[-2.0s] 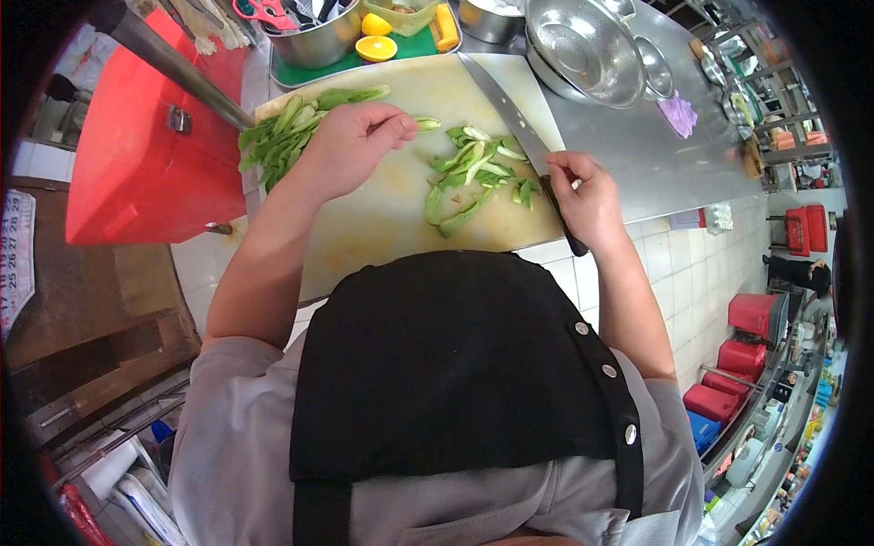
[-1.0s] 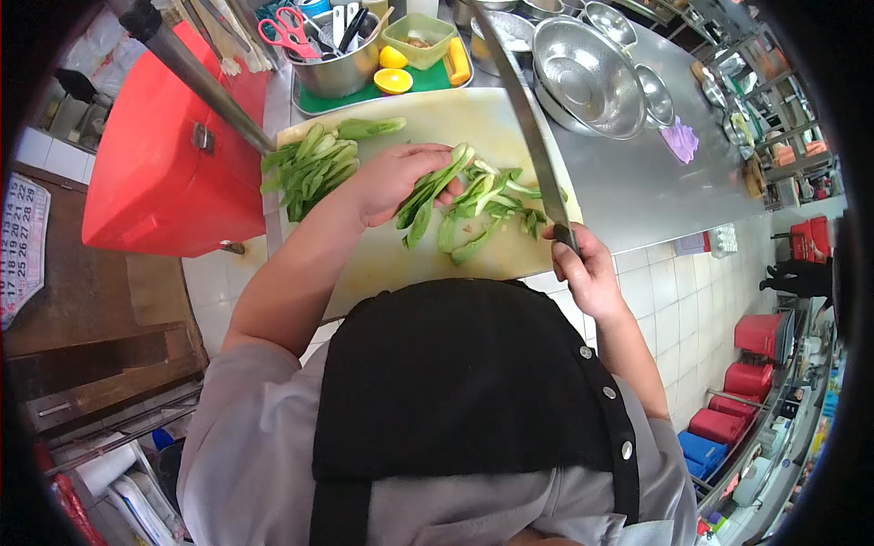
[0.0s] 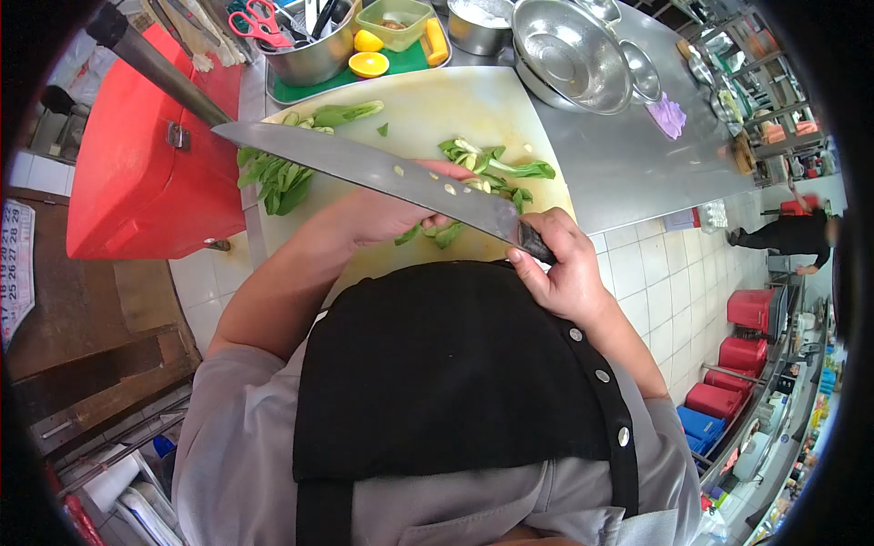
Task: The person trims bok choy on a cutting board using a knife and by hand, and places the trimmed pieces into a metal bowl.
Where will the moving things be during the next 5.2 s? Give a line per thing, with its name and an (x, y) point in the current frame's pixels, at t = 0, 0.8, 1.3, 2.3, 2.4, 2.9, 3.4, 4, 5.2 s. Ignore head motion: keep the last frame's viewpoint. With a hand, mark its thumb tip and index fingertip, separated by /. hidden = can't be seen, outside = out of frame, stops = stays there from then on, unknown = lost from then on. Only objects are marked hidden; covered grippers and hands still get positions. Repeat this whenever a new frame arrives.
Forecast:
large kitchen knife with black handle: (403, 179) (414, 169) (491, 161) (500, 138) (502, 139) (518, 150) (504, 163) (425, 190) (494, 157)
small bok choy: (423, 222) (427, 223) (432, 192) (422, 187) (415, 189) (392, 226) (420, 206) (421, 237) hidden
slender bok choy: (347, 113) (347, 113) (347, 113) (347, 113) (347, 113) (347, 113) (347, 113) (347, 113) (374, 95)
left hand: (451, 196)/(470, 180) (456, 202)/(472, 186) (441, 201)/(460, 177) (410, 151)/(423, 139) (409, 147)/(419, 140) (416, 179)/(409, 176) (434, 193)/(438, 181) (449, 218)/(454, 200) (374, 98)/(375, 97)
right hand: (510, 255)/(522, 221) (517, 255)/(525, 227) (542, 252)/(546, 241) (542, 252)/(538, 250) (542, 252)/(538, 250) (544, 251)/(538, 251) (537, 255)/(539, 247) (525, 255)/(533, 231) (544, 252)/(550, 242)

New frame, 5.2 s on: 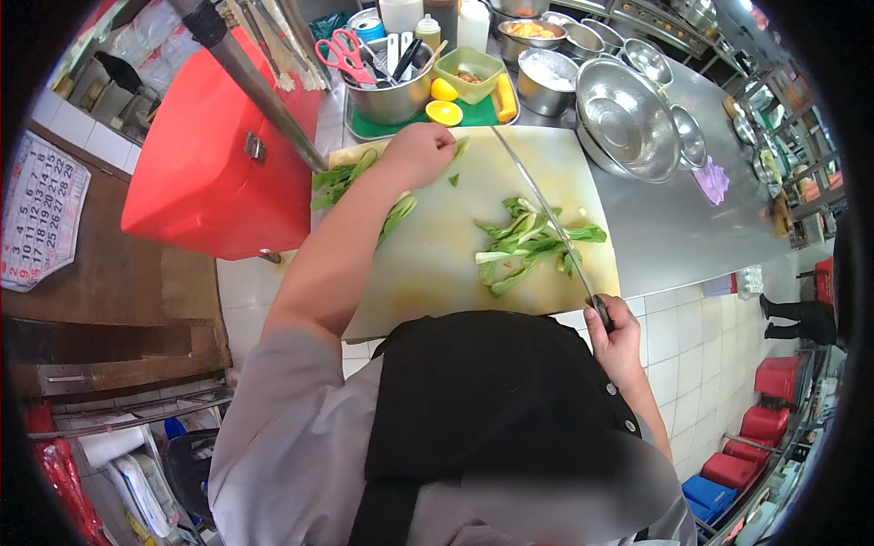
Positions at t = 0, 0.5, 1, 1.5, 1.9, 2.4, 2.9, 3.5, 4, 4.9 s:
large kitchen knife with black handle: (552, 218) (573, 199) (523, 216) (487, 226) (485, 225) (485, 225) (535, 219) (497, 225) (567, 195) (542, 192)
slender bok choy: (451, 147) (469, 216) (494, 251) (505, 278) (505, 280) (503, 280) (503, 271) (508, 257) (468, 222) (518, 249)
left hand: (449, 149)/(450, 148) (477, 192)/(500, 184) (514, 220)/(527, 222) (534, 249)/(544, 254) (534, 248)/(548, 259) (532, 247)/(545, 256) (525, 251)/(541, 257) (531, 275)/(537, 248) (477, 208)/(473, 198) (514, 226)/(513, 223)
right hand: (587, 311)/(593, 302) (590, 305)/(583, 306) (577, 306)/(586, 293) (564, 306)/(580, 280) (563, 305)/(579, 280) (563, 306)/(579, 278) (573, 304)/(579, 288) (569, 311)/(579, 288) (603, 271)/(613, 261) (523, 248)/(519, 248)

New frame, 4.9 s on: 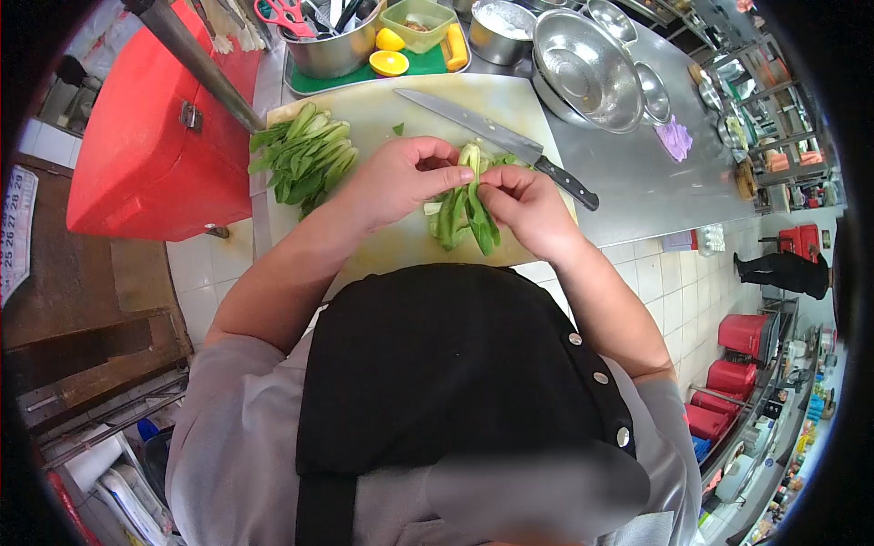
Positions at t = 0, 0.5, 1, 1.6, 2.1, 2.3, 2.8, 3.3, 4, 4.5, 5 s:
large kitchen knife with black handle: (500, 136) (500, 136) (503, 133) (576, 221) (569, 161) (525, 149) stops
slender bok choy: (471, 195) (373, 127) hidden hidden hidden hidden hidden hidden hidden hidden hidden
red cooler lid: (120, 123) (120, 123) (120, 123) (120, 123) (120, 123) (120, 123) (120, 123) (120, 123) (129, 103) (70, 113) (198, 26)
left hand: (466, 171)/(464, 169) (369, 99)/(365, 93) (393, 123)/(395, 90) (462, 196)/(472, 158) (308, 270)/(305, 273) (276, 345)/(276, 351) (285, 396)/(276, 387) (111, 252)/(122, 240) (67, 213)/(85, 200) unknown
right hand: (477, 196)/(472, 196) (534, 185)/(531, 169) (571, 194)/(572, 169) (671, 303)/(669, 269) (618, 234)/(621, 212) (566, 224)/(571, 198) (590, 238)/(594, 221) (333, 261)/(340, 258) (325, 249)/(328, 254) (322, 243)/(324, 250) (329, 227)/(333, 234)

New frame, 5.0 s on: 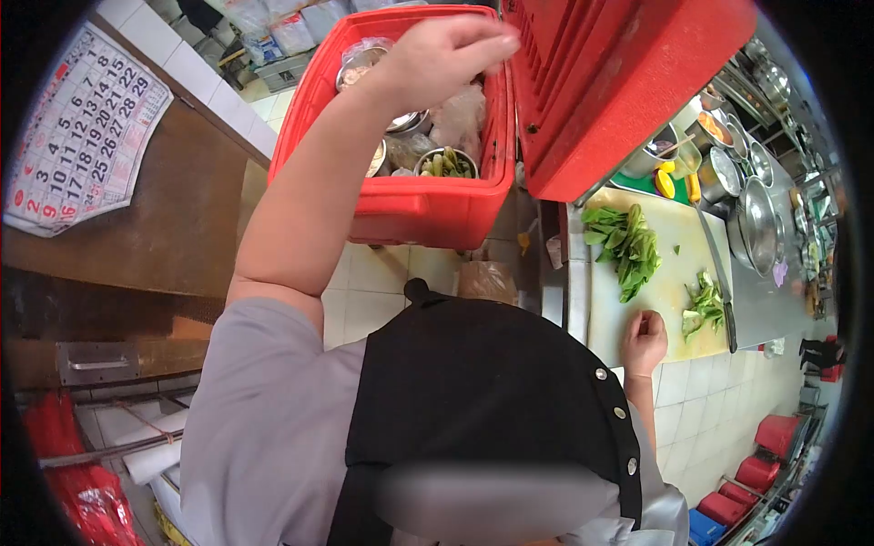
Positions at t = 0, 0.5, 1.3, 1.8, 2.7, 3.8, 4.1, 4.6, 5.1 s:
small metal pot of bok choy: (447, 167) (448, 174) (440, 104) (425, 120) (398, 173) (351, 80) (481, 184) (642, 376) (722, 290)
left hand: (506, 45)/(509, 41) (424, 163)/(418, 165) (410, 94)/(400, 102) (378, 101)/(374, 109) (342, 158)/(330, 168) (318, 83)/(314, 98) (445, 148)/(428, 156) (631, 331)/(620, 334) (704, 257)/(695, 261)
right hand: (640, 313)/(641, 319) (642, 310)/(643, 317) (644, 310)/(644, 319) (648, 302)/(645, 307) (437, 137)/(405, 140) (456, 127)/(450, 140) (562, 203)/(550, 208) (657, 437)/(649, 436) (647, 483)/(642, 482)

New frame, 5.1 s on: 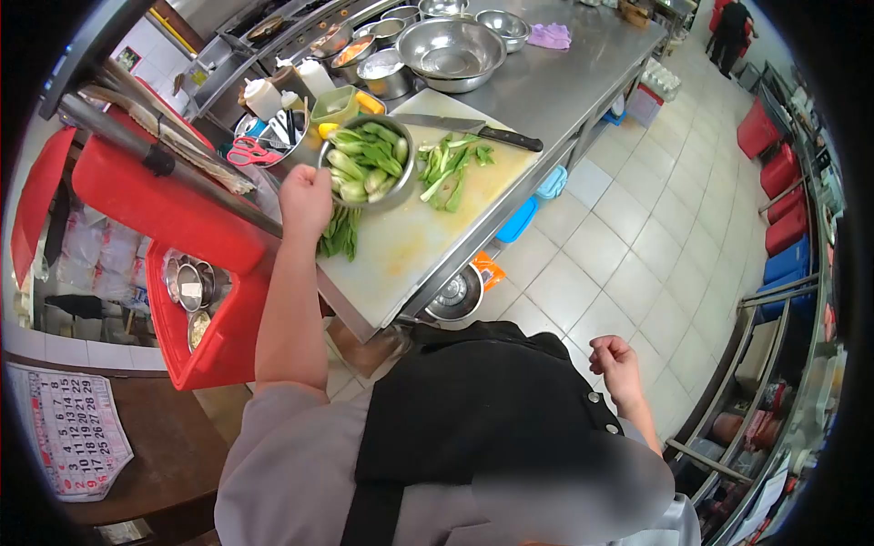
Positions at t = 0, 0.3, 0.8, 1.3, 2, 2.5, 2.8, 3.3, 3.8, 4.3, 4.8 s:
large kitchen knife with black handle: (467, 127) (467, 127) (467, 127) (461, 131) (460, 135) (477, 130) (502, 126) (420, 175) (424, 176) (436, 152) (421, 180)
large leafy bok choy: hidden hidden hidden hidden (366, 99) (409, 133) (438, 158) (460, 172) (453, 176) (443, 185) (441, 182)
small metal pot of bok choy: (366, 161) (375, 119) (378, 129) stops
left hand: (325, 171)/(323, 183) (337, 124)/(337, 139) (331, 118)/(330, 124) (386, 132)/(366, 141) (344, 98)/(344, 101) (402, 116)/(410, 116) (432, 143)/(441, 138) (456, 155)/(454, 145) (449, 156)/(449, 147) (439, 168)/(446, 166) (434, 160)/(441, 156)
right hand: (598, 344)/(593, 347) (604, 292)/(603, 298) (561, 180)/(561, 180) (515, 136)/(513, 136) (517, 132)/(512, 125) (524, 137)/(516, 129) (527, 154)/(527, 151) (492, 172)/(499, 151) (488, 174)/(496, 152) (492, 174)/(502, 162) (484, 175)/(491, 157)

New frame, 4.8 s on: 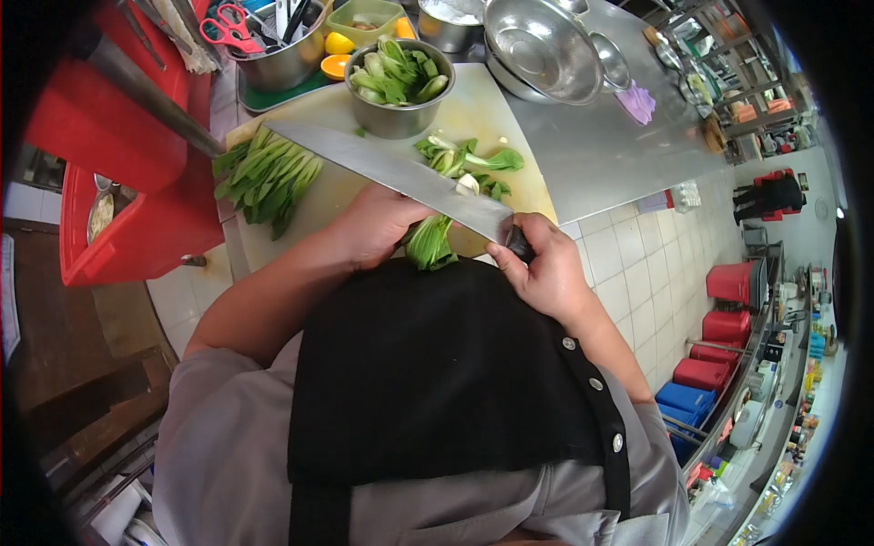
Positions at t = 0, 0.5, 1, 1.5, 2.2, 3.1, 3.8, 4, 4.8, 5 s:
large kitchen knife with black handle: (410, 179) (391, 191) (450, 151) (383, 194) (481, 149) (361, 212) (368, 195) (371, 193) (380, 193) (407, 164)
large leafy bok choy: (437, 232) (447, 239) (442, 204) (441, 241) (422, 200) (456, 217) (464, 233) (461, 235) (444, 242) (437, 237)
left hand: (447, 200)/(456, 193) (454, 224)/(461, 195) (444, 218)/(451, 196) (445, 219)/(466, 193) (420, 155)/(455, 175) (455, 159)/(482, 172) (451, 154)/(498, 172) (450, 162)/(493, 178) (438, 185)/(464, 175) (448, 188)/(476, 189)
right hand: (492, 250)/(512, 229) (490, 260)/(513, 231) (511, 253)/(523, 243) (491, 266)/(511, 238) (517, 235)/(519, 241) (479, 264)/(501, 230) (484, 253)/(514, 218) (490, 252)/(515, 220) (490, 255)/(511, 223) (500, 245)/(521, 216)

